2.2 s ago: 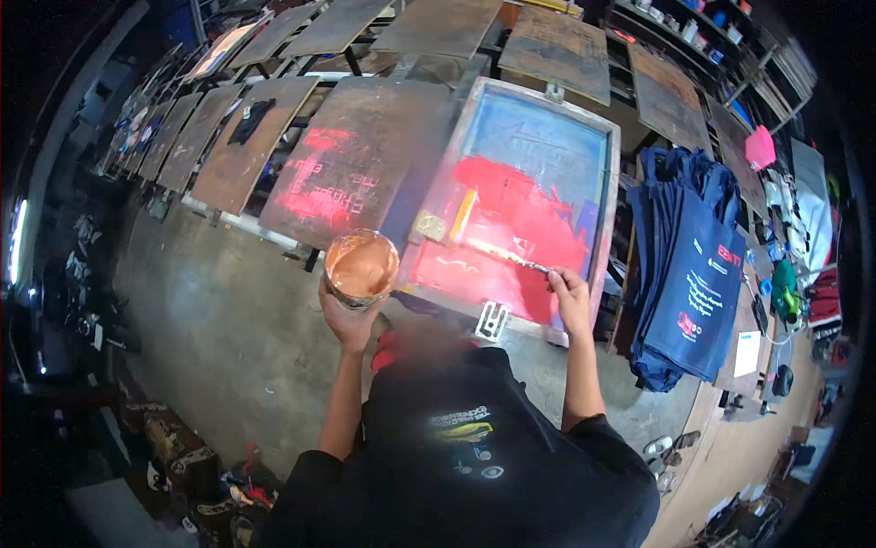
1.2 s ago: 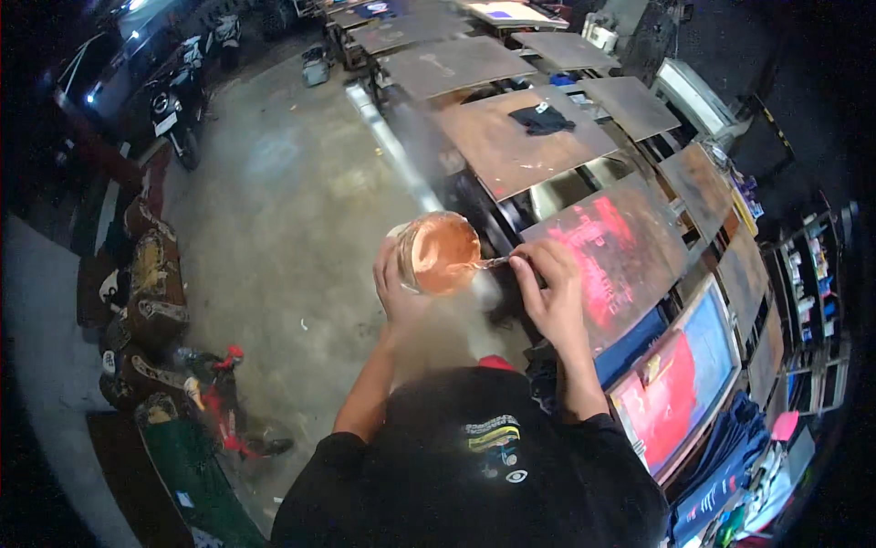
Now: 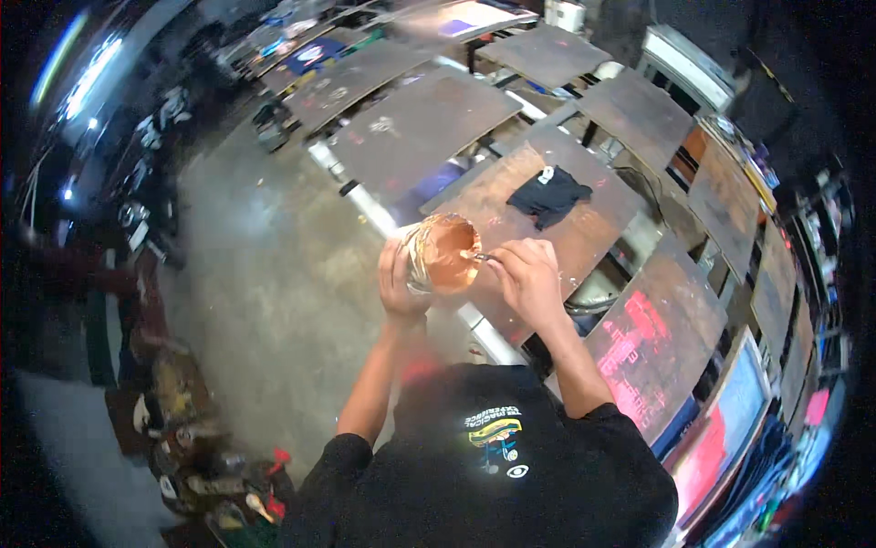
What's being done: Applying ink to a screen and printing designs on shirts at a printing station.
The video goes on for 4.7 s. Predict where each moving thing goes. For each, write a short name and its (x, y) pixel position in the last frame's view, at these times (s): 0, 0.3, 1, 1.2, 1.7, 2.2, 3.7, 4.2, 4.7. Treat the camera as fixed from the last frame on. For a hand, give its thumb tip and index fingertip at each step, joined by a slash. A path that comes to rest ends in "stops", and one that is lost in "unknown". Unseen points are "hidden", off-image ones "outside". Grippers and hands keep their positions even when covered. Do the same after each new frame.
jar of copper-orange ink: (441, 255) (471, 201) (526, 132) (544, 146) stops
thin ink spatula: (480, 256) (511, 219) hidden hidden hidden hidden hidden hidden hidden
wooden squeegee with yellow blade: (688, 438) (688, 438) (688, 438) (688, 438) (688, 438) (688, 438) (688, 438) (691, 440) (684, 477)
left hand: (444, 278)/(403, 248) (478, 234)/(444, 186) (533, 163)/(512, 130) (543, 178)/(529, 140) (528, 249)/(530, 251) (606, 405)/(593, 414) (679, 446)/(671, 432) (684, 441)/(684, 431) (677, 481)/(683, 469)
right hand: (494, 265)/(496, 256) (520, 229)/(527, 220) (502, 285)/(509, 285) (496, 284)/(503, 283) (522, 321)/(527, 315) (580, 490)/(585, 486) (678, 503)/(685, 500) (702, 488)/(709, 480) (677, 487)/(691, 475)

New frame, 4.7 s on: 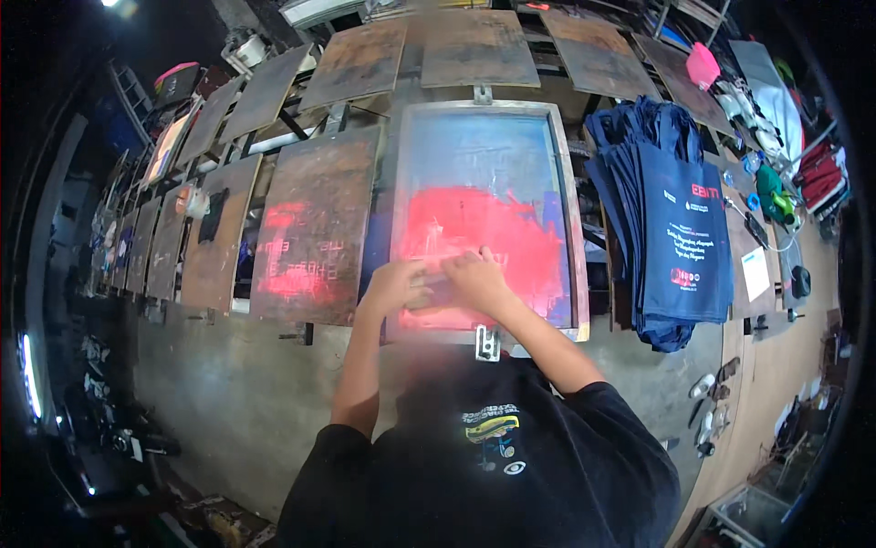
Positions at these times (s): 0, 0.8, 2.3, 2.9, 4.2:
wooden squeegee with yellow blade: (437, 279) (441, 270) (455, 301) (446, 301) (440, 266)
left hand: (427, 291)/(419, 274) (434, 275)/(431, 256) (448, 320)/(438, 306) (438, 318)/(430, 301) (435, 275)/(427, 256)
right hand: (455, 294)/(451, 270) (457, 285)/(464, 264) (466, 310)/(468, 295) (459, 307)/(457, 293) (461, 261)/(459, 258)

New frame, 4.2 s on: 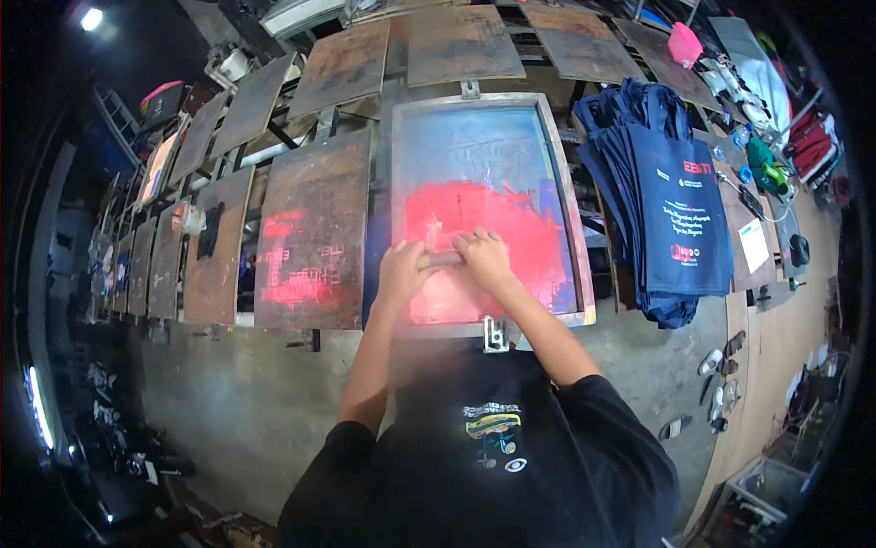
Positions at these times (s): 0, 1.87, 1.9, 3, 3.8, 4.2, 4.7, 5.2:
wooden squeegee with yellow blade: (442, 262) (466, 260) (467, 261) (460, 257) (432, 242) (441, 249) (483, 250) (436, 283)
left hand: (437, 271)/(428, 252) (456, 260)/(455, 242) (457, 261)/(457, 243) (458, 252)/(451, 236) (407, 260)/(406, 263) (418, 284)/(409, 275) (443, 304)/(439, 297) (421, 299)/(407, 273)
right hand: (463, 255)/(461, 252) (468, 276)/(485, 268) (470, 277)/(487, 269) (477, 264)/(491, 249) (488, 232)/(475, 210) (449, 277)/(457, 259) (461, 275)/(477, 256) (463, 287)/(469, 280)

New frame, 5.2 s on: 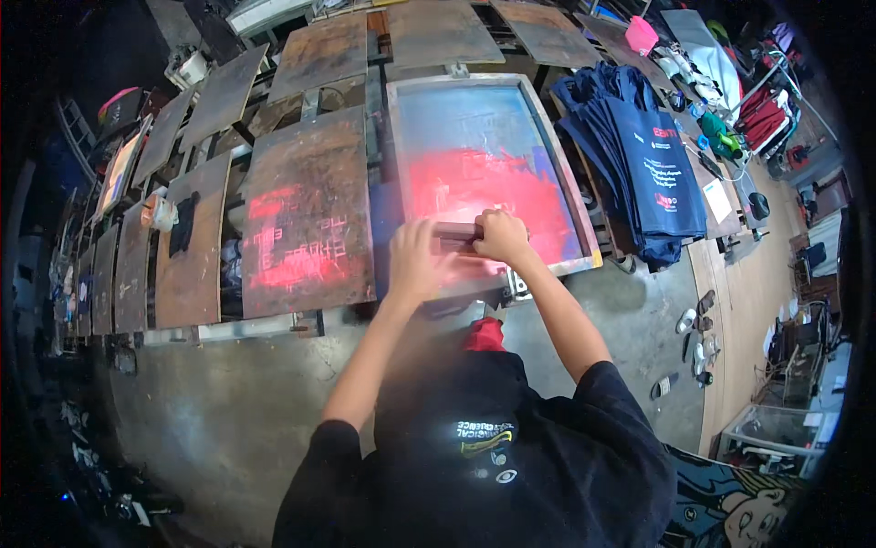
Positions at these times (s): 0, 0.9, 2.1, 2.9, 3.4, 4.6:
wooden squeegee with yellow blade: (457, 237) (478, 230) (492, 239) (497, 236) (471, 240) (495, 239)
left hand: (450, 250)/(435, 224) (460, 228)/(470, 208) (500, 258)/(489, 259) (499, 257)/(491, 256) (481, 262)/(459, 251) (488, 254)/(473, 241)
right hand: (480, 242)/(484, 236) (495, 250)/(502, 238) (495, 218)/(475, 217) (501, 217)/(487, 216) (481, 225)/(466, 218) (513, 225)/(502, 215)

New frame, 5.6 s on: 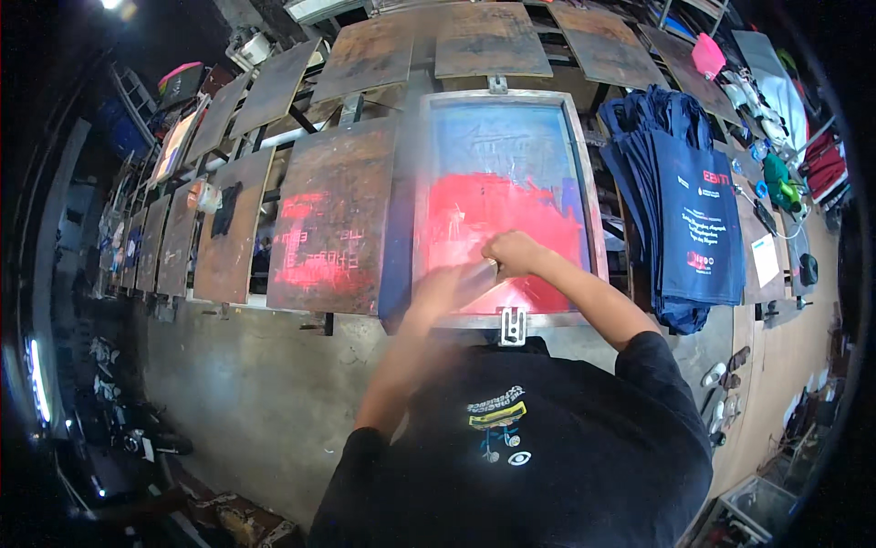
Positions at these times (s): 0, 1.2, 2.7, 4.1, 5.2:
wooden squeegee with yellow blade: (475, 281) (463, 286) (449, 218) (466, 287) (459, 242)
left hand: (466, 295)/(456, 272) (440, 289)/(445, 279) (436, 223)/(432, 213) (444, 298)/(443, 284) (438, 246)/(435, 231)
right hand: (501, 278)/(493, 263) (486, 285)/(490, 285) (479, 214)/(475, 209) (494, 281)/(492, 275) (483, 243)/(487, 234)

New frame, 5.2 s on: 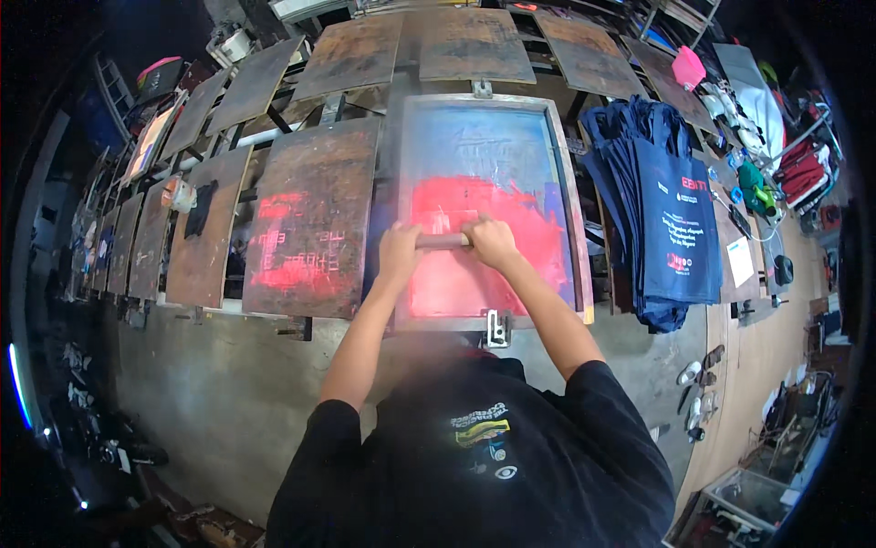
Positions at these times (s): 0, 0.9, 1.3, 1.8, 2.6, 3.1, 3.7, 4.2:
wooden squeegee with yellow blade: (442, 244) (443, 260) (447, 301) (447, 266) (446, 265) (448, 256) (452, 287) (443, 245)
left hand: (421, 248)/(419, 232) (423, 271)/(422, 252) (428, 314)/(428, 294) (431, 277)/(427, 261) (430, 274)/(427, 257) (432, 270)/(427, 252) (436, 298)/(430, 281) (431, 254)/(423, 240)
right hand: (466, 245)/(470, 236) (473, 257)/(473, 252) (473, 304)/(475, 292) (467, 264)/(470, 253) (469, 261)/(467, 252) (471, 258)/(472, 250) (472, 288)/(470, 274) (467, 243)/(470, 235)

